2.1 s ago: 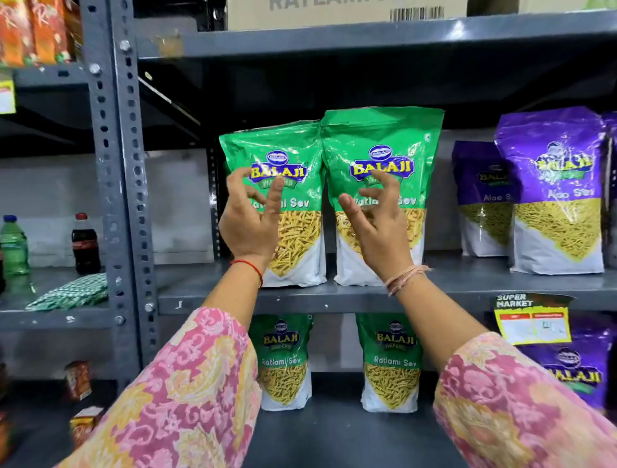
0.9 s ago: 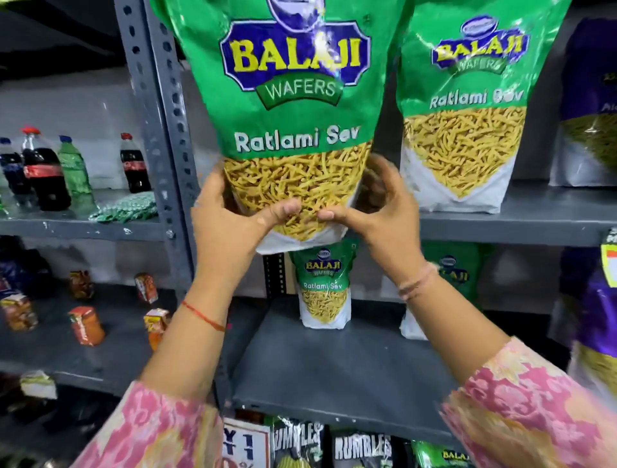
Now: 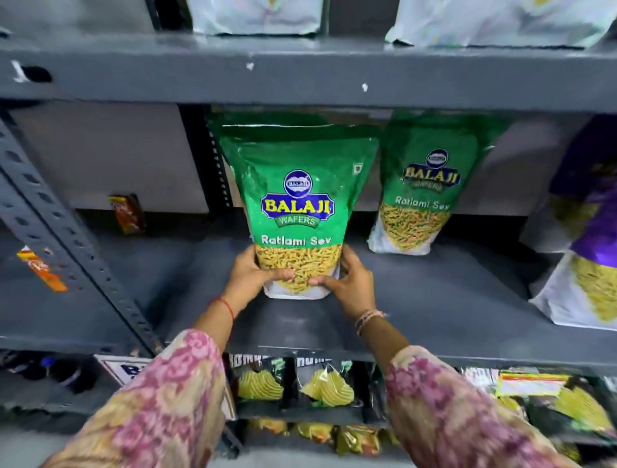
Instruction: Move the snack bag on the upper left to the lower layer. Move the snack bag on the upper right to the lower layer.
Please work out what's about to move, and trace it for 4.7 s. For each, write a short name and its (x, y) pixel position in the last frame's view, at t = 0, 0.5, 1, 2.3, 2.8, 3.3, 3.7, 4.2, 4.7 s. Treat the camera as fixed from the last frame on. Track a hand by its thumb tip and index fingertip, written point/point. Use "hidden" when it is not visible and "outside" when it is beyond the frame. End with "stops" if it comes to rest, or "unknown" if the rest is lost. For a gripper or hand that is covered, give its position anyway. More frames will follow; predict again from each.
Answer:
green Balaji Ratlami Sev bag: (297, 221) (289, 225) (300, 233) stops
green Balaji Ratlami Sev bag: (501, 21) (501, 21) (501, 21) outside (412, 242) (406, 230) (419, 241) stops
green Balaji Ratlami Sev bag: (255, 16) (255, 16) (255, 16) (255, 16) (255, 16) (255, 16) (255, 16) (255, 16) outside
left hand: (289, 278)/(280, 252) (281, 289)/(257, 254) outside outside/(569, 287) (400, 311)/(379, 266) (393, 299)/(372, 261) (398, 223)/(385, 221) outside outside
right hand: (307, 282)/(326, 248) (301, 290)/(344, 251) outside outside (424, 315)/(447, 278) (405, 303)/(439, 261) (435, 227)/(507, 185) outside outside

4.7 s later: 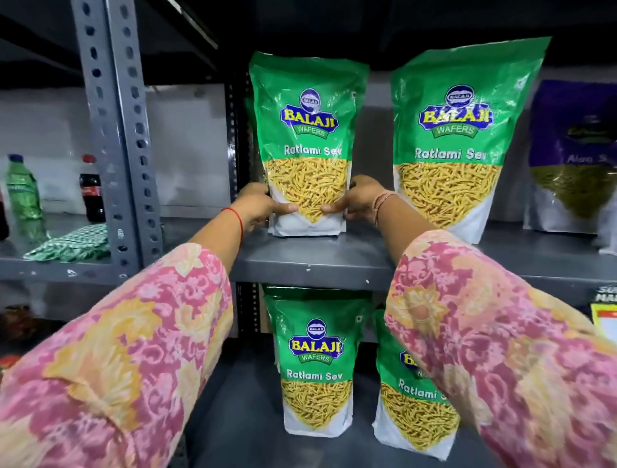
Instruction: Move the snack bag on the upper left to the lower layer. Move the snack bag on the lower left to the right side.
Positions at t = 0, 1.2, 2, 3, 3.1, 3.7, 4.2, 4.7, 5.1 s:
green Balaji Ratlami Sev bag: (316, 365) (316, 365) (316, 365) (316, 365) (316, 365) (317, 357) (284, 364) (277, 382) (278, 379)
green Balaji Ratlami Sev bag: (308, 148) (280, 143) stops
green Balaji Ratlami Sev bag: (455, 150) (455, 150) (456, 145) (510, 143) (523, 146) stops
left hand: (298, 208)/(285, 204) (232, 186)/(209, 166) (436, 215)/(431, 198) (480, 220)/(439, 202) (439, 214)/(424, 214) (302, 413)/(287, 375) (268, 429)/(264, 394) (265, 448)/(258, 408) outside/(357, 437)
right hand: (316, 210)/(332, 195) (320, 203)/(371, 164) (463, 206)/(460, 194) (514, 220)/(530, 196) (521, 227)/(565, 201) (323, 418)/(343, 381) (292, 428)/(304, 397) (284, 443)/(305, 405) (421, 441)/(472, 423)

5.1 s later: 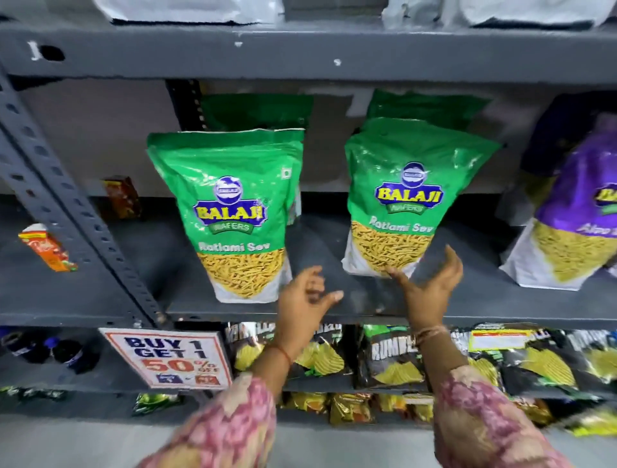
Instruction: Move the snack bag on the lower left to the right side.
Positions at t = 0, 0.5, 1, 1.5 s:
green Balaji Ratlami Sev bag: (404, 206) (420, 207) (440, 228) (434, 227)
left hand: (341, 297)/(325, 270) (385, 277)/(378, 246) (401, 302)/(389, 269) (397, 304)/(386, 271)
right hand: (386, 268)/(438, 249) (409, 274)/(421, 248) (427, 295)/(440, 269) (421, 297)/(438, 267)

